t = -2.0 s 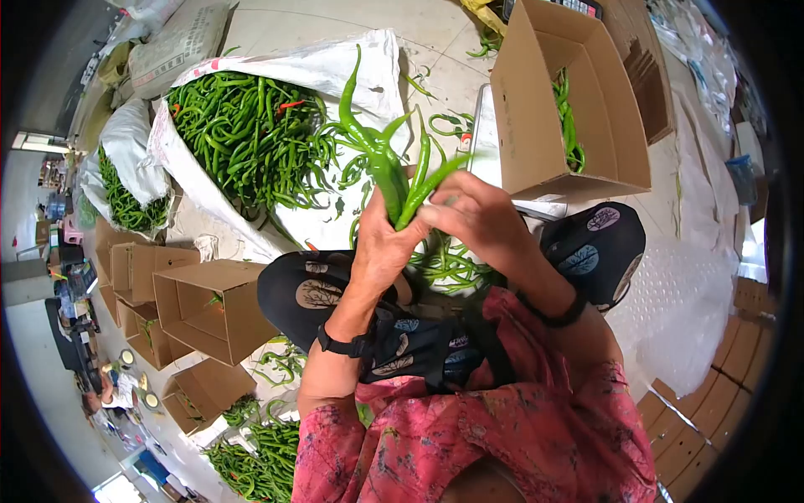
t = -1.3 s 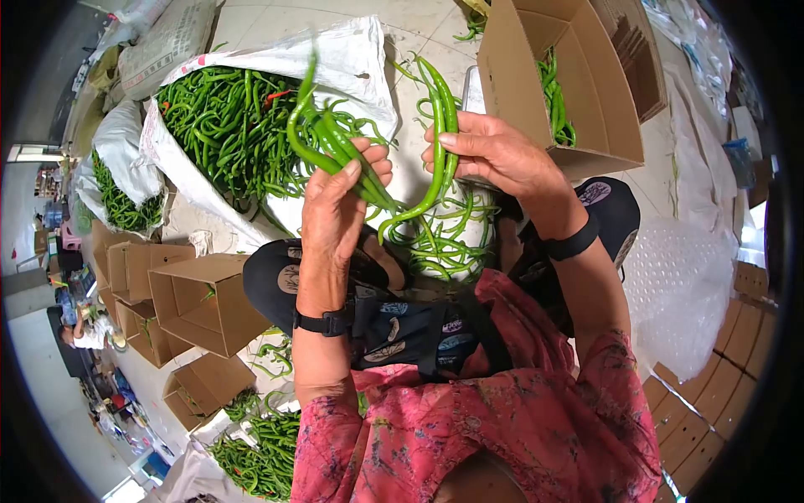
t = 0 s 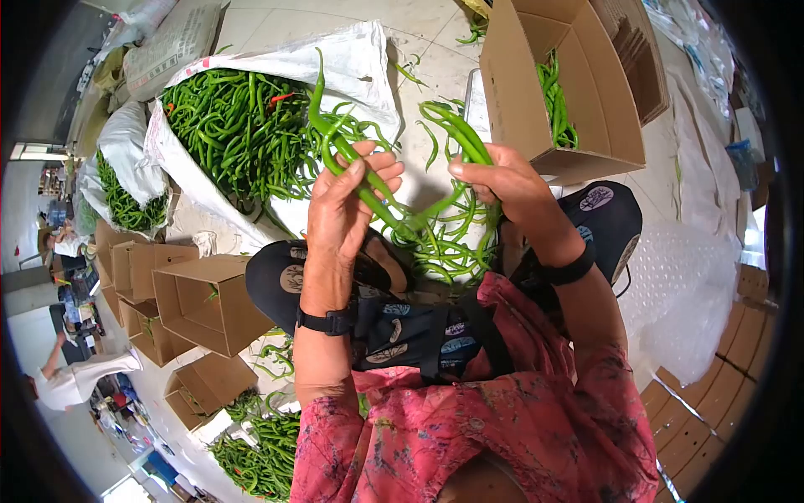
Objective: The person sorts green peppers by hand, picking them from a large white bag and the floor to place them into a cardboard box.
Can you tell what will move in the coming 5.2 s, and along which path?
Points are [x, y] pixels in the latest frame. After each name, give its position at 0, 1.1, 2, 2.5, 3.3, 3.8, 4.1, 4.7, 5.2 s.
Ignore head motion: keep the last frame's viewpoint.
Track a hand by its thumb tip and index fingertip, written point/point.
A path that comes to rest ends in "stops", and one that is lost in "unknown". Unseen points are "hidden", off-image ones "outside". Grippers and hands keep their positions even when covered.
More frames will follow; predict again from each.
bunch of green peppers: [470, 146] [479, 108] [619, 73] hidden hidden hidden hidden hidden hidden
red and green pepper: hidden hidden hidden hidden [308, 241] [191, 299] hidden hidden hidden
bunch of green peppers: hidden hidden hidden hidden [342, 139] [342, 139] [342, 139] [353, 146] [363, 146]
left hand: [357, 161]/[369, 145] [408, 182]/[404, 167] [407, 167]/[407, 140] [299, 260]/[301, 254] [323, 252]/[325, 252] [273, 265]/[274, 258] [320, 159]/[312, 140] [340, 167]/[343, 153] [349, 138]/[359, 120]
right hand: [460, 168]/[461, 173] [478, 112]/[451, 97] [618, 42]/[604, 38] [572, 113]/[570, 114] [433, 169]/[427, 173] [418, 162]/[406, 165] [411, 151]/[399, 153] [423, 144]/[410, 147] [427, 153]/[413, 152]

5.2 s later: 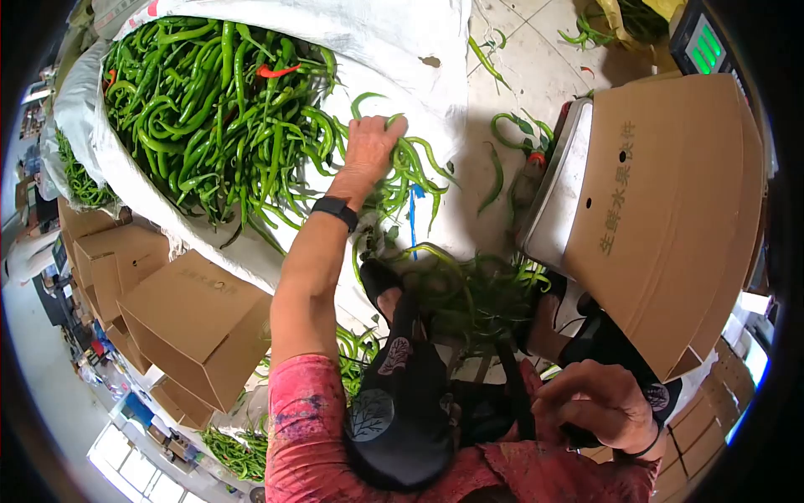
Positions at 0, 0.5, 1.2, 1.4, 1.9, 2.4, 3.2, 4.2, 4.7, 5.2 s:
bunch of green peppers: [402, 166] [397, 178] [416, 178] [418, 206] [369, 203] [427, 250] outside [477, 450] [493, 448] [508, 459]
curled green pepper: hidden hidden hidden hidden hidden hidden outside [541, 465] [596, 466] [604, 459]
left hand: [382, 146]/[402, 123] [373, 152]/[387, 140] [419, 197]/[419, 157] [434, 227]/[434, 193] [372, 228]/[362, 203] [423, 283]/[427, 239] unknown
right hand: [562, 416]/[543, 395] [561, 424]/[543, 404] [557, 439]/[541, 416] [561, 438]/[544, 419] [565, 454]/[549, 437] [553, 479]/[537, 461] outside [564, 496]/[547, 480] [604, 471]/[596, 459] [615, 466]/[599, 454]

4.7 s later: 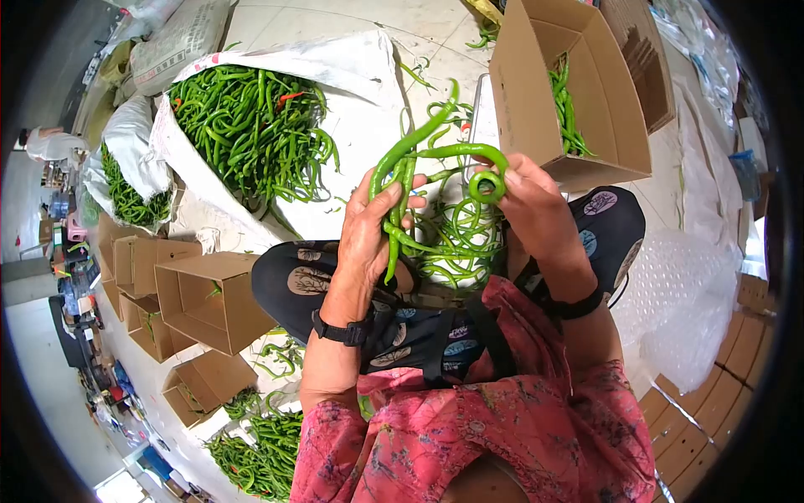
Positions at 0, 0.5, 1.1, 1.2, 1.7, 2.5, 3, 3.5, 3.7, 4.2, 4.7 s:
bunch of green peppers: [397, 182] [401, 173] [406, 182] [390, 176] [371, 178] [434, 209] [442, 165] [431, 154] [422, 151] [426, 166] [390, 163]
curled green pepper: [487, 171] [505, 178] [463, 184] [474, 182] [582, 128] hidden hidden hidden hidden [556, 79] [429, 151]
left hand: [395, 183]/[397, 162] [409, 189]/[404, 167] [430, 200]/[415, 168] [416, 192]/[398, 164] [354, 171]/[374, 162] [432, 213]/[442, 193] [457, 179]/[448, 170] [450, 170]/[434, 158] [440, 170]/[424, 159] [449, 182]/[431, 159] [407, 172]/[405, 158]
right hand: [503, 175]/[481, 164] [529, 186]/[506, 187] [483, 194]/[459, 183] [493, 191]/[468, 181] [589, 164]/[591, 146] [464, 211]/[446, 196] [626, 76]/[621, 68] [573, 105]/[575, 109] [591, 90]/[590, 91] [617, 119]/[621, 127] [498, 200]/[503, 195]

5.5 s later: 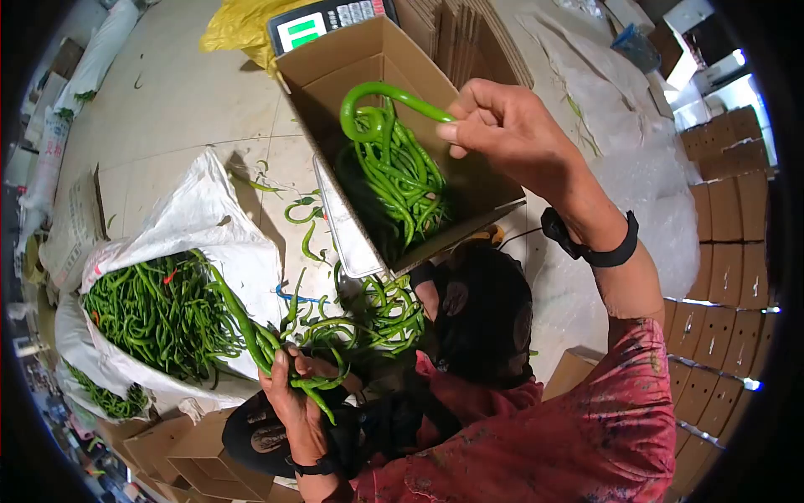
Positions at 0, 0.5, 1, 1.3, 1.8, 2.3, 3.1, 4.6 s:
bunch of green peppers: [266, 346] [285, 310] [275, 321] [261, 339] [264, 381] [249, 383] [266, 376] [291, 394]
curled green pepper: [369, 107] [404, 129] [437, 180] hidden hidden hidden hidden hidden
hooked green pepper: hidden hidden hidden hidden [287, 377] [305, 381] [304, 370] [375, 307]
straight green pepper: hidden hidden hidden hidden hidden [278, 400] [296, 387] [385, 293]
left hand: [278, 352]/[275, 341] [298, 317]/[296, 314] [277, 326]/[282, 317] [262, 349]/[270, 323] [270, 389]/[263, 351] [247, 384]/[250, 363] [256, 384]/[260, 360] [309, 407]/[308, 399]
right hand: [449, 132]/[465, 134] [465, 137]/[468, 125] [464, 168]/[449, 148] [438, 355]/[423, 343] [315, 397]/[314, 395] [306, 376]/[296, 381] [295, 386]/[289, 380] [370, 335]/[373, 326]

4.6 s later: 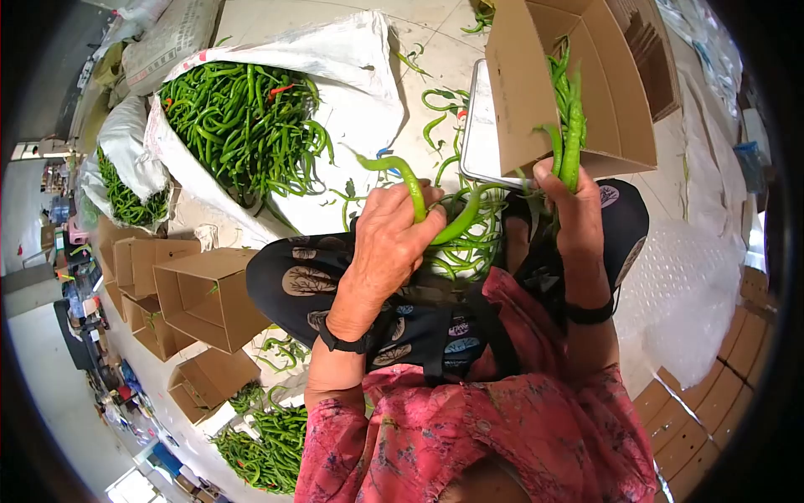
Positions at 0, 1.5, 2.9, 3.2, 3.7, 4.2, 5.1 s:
bunch of green peppers: [417, 201] [345, 216] [456, 193] [442, 193] [395, 188] [412, 178] [377, 172]
hooked green pepper: [557, 153] [477, 225] [486, 205] [496, 216] [500, 241] hidden hidden
straight green pepper: [573, 145] [476, 197] [461, 194] [443, 200] [399, 192] [421, 200] [487, 225]
left hand: [424, 226]/[435, 214] [375, 235]/[371, 215] [465, 232]/[459, 208] [443, 232]/[446, 213] [408, 220]/[405, 192] [422, 230]/[415, 202] [378, 211]/[393, 172]
right hand: [542, 174]/[535, 177] [472, 241]/[473, 232] [486, 206]/[458, 185] [502, 209]/[464, 190] [511, 223]/[478, 207] [482, 266]/[480, 229] [490, 239]/[470, 236]

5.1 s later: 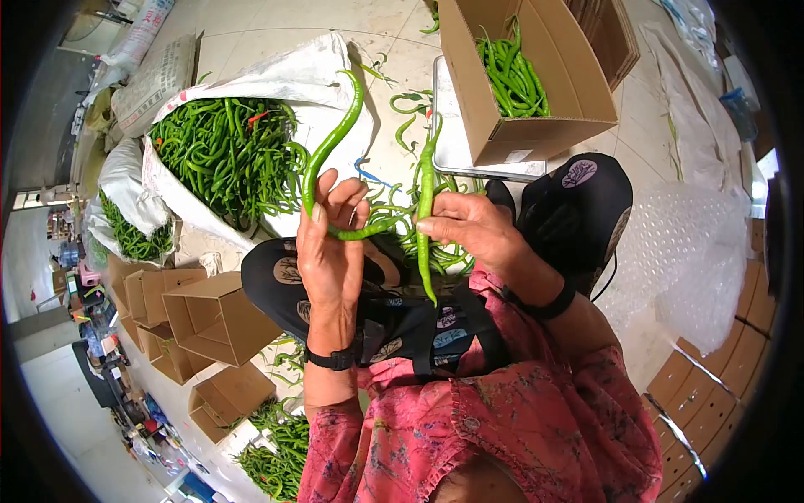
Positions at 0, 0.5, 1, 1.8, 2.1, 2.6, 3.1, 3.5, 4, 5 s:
bunch of green peppers: [312, 176] [312, 148] [500, 12] hidden hidden hidden hidden hidden hidden hidden
bunch of green peppers: hidden hidden hidden [253, 177] [268, 182] [281, 173] [306, 195] [315, 199] [289, 188] [261, 155]
left hand: [314, 208]/[329, 174] [305, 201]/[334, 158] [280, 216]/[302, 179] [259, 190]/[245, 186] [279, 189]/[257, 188] [286, 178]/[272, 186] [306, 208]/[273, 197] [313, 206]/[293, 195] [286, 197]/[279, 189] [265, 166]/[272, 141]
right hand: [426, 219]/[412, 221] [414, 235]/[402, 211] [558, 37]/[545, 39] [368, 192]/[366, 193] [364, 184]/[365, 191] [357, 184]/[358, 192] [358, 186]/[362, 197] [358, 190]/[359, 200] [347, 188]/[348, 198] [268, 168]/[282, 154]

